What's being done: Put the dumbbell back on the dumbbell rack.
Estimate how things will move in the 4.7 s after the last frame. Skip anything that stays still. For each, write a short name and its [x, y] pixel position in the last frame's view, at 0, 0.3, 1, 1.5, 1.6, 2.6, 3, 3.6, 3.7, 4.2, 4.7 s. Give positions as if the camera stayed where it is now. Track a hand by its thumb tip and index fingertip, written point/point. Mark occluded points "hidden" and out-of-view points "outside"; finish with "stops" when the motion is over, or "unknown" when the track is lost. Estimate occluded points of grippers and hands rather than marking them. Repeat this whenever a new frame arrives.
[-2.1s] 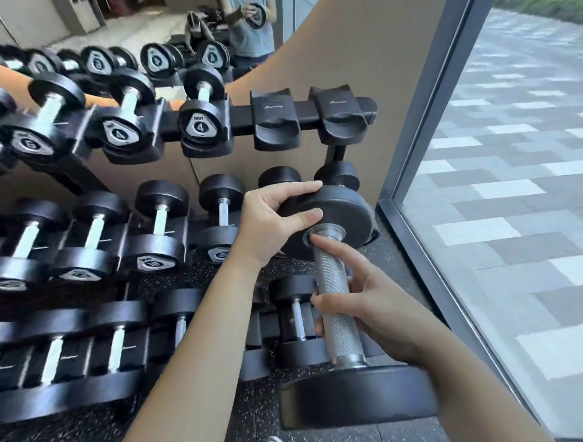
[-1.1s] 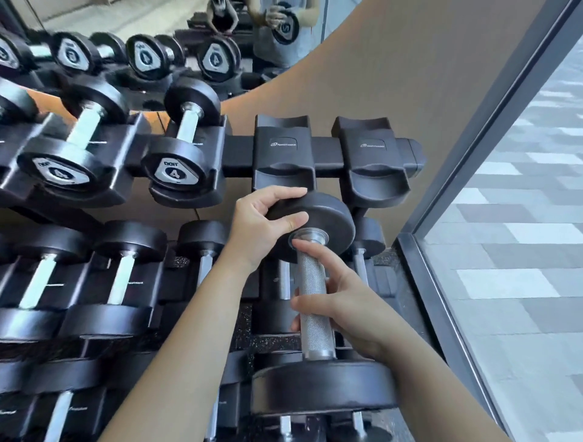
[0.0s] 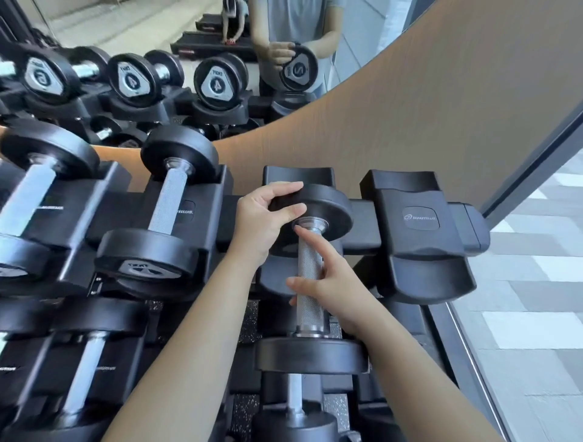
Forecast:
small black dumbbell marked 2: [310, 278] [309, 251] [305, 219] [304, 210] [304, 209] [302, 208] [303, 207] [301, 207] [300, 207] [309, 207] [302, 208]
left hand: [303, 207]/[302, 183] [304, 183]/[304, 159] [301, 158]/[300, 134] [293, 169]/[292, 134] [295, 184]/[291, 144] [291, 259]/[291, 227] [292, 250]/[298, 225] [274, 255]/[280, 231] [271, 256]/[276, 232] [291, 253]/[295, 229] [285, 256]/[287, 229]
right hand: [285, 279]/[291, 223] [285, 246]/[292, 196] [285, 215]/[290, 169] [288, 207]/[290, 172] [289, 206]/[294, 173] [318, 254]/[316, 232] [324, 255]/[322, 240] [314, 255]/[313, 235] [299, 254]/[299, 231] [317, 259]/[322, 241] [324, 261]/[323, 240]

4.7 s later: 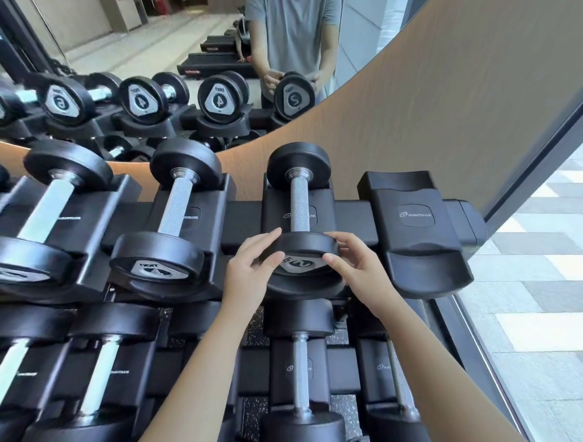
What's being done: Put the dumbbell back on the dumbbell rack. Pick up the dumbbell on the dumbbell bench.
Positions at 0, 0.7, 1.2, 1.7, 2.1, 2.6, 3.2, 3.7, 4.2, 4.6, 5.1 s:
left hand: [284, 252]/[285, 226] [297, 248]/[296, 222] [305, 248]/[297, 221] [292, 249]/[292, 222] [289, 269]/[283, 231] [240, 402]/[232, 360] outside unknown
right hand: [321, 256]/[320, 236] [320, 255]/[321, 237] [326, 255]/[325, 237] [321, 256]/[322, 235] [323, 268]/[330, 233] [282, 386]/[287, 342] outside unknown

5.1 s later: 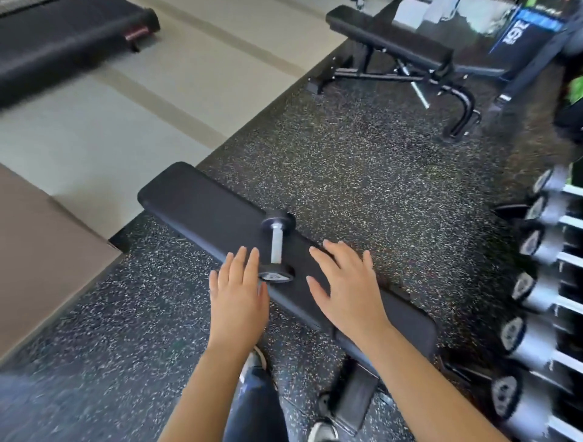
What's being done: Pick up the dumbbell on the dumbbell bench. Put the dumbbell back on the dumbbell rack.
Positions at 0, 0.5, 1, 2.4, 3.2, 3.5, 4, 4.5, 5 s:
small black dumbbell marked 2: [277, 246] [277, 246] [277, 246] [278, 248] [287, 261] [289, 268] [295, 271] [295, 246] [363, 282]
left hand: [261, 283]/[251, 248] [237, 242]/[234, 220] [257, 260]/[251, 244] [280, 271]/[262, 259] [268, 265]/[263, 245] [265, 269]/[264, 250] [269, 249]/[272, 231] [286, 188]/[288, 164] [402, 206]/[428, 179]
right hand: [311, 275]/[314, 249] [273, 244]/[274, 222] [283, 256]/[279, 242] [274, 262]/[277, 251] [279, 269]/[274, 262] [279, 272]/[275, 264] [290, 271]/[285, 255] [282, 241]/[288, 203] [350, 268]/[382, 222]

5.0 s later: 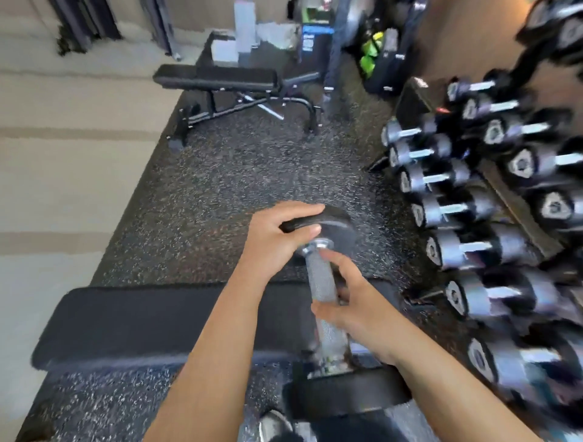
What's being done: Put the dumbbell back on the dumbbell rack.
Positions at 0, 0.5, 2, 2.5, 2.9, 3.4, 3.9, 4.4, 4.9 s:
small black dumbbell marked 2: [326, 305] outside hidden hidden hidden hidden hidden hidden hidden
left hand: [317, 230]/[323, 201] [582, 359]/outside unknown
right hand: [310, 303]/[311, 251] outside/[549, 377] unknown

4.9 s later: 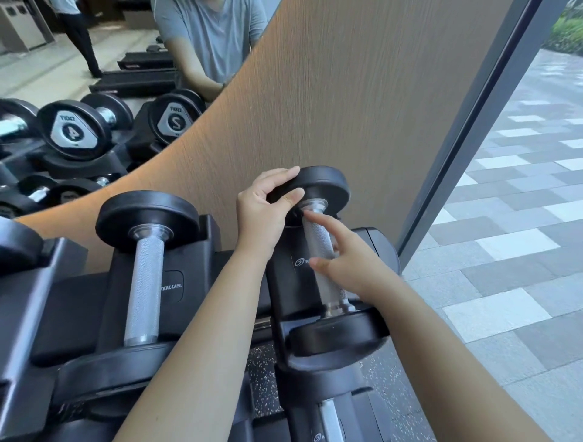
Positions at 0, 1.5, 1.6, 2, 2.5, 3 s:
small black dumbbell marked 2: [324, 260] [327, 268] [327, 268] [325, 268] [321, 270] [329, 272]
left hand: [301, 191]/[299, 165] [325, 334]/[331, 305] [323, 334]/[331, 304] [316, 331]/[324, 302] [301, 341]/[301, 308] [309, 352]/[309, 314]
right hand: [306, 256]/[300, 208] [363, 323]/[360, 295] [367, 323]/[366, 298] [368, 323]/[369, 297] [350, 325]/[362, 297] [364, 334]/[372, 289]

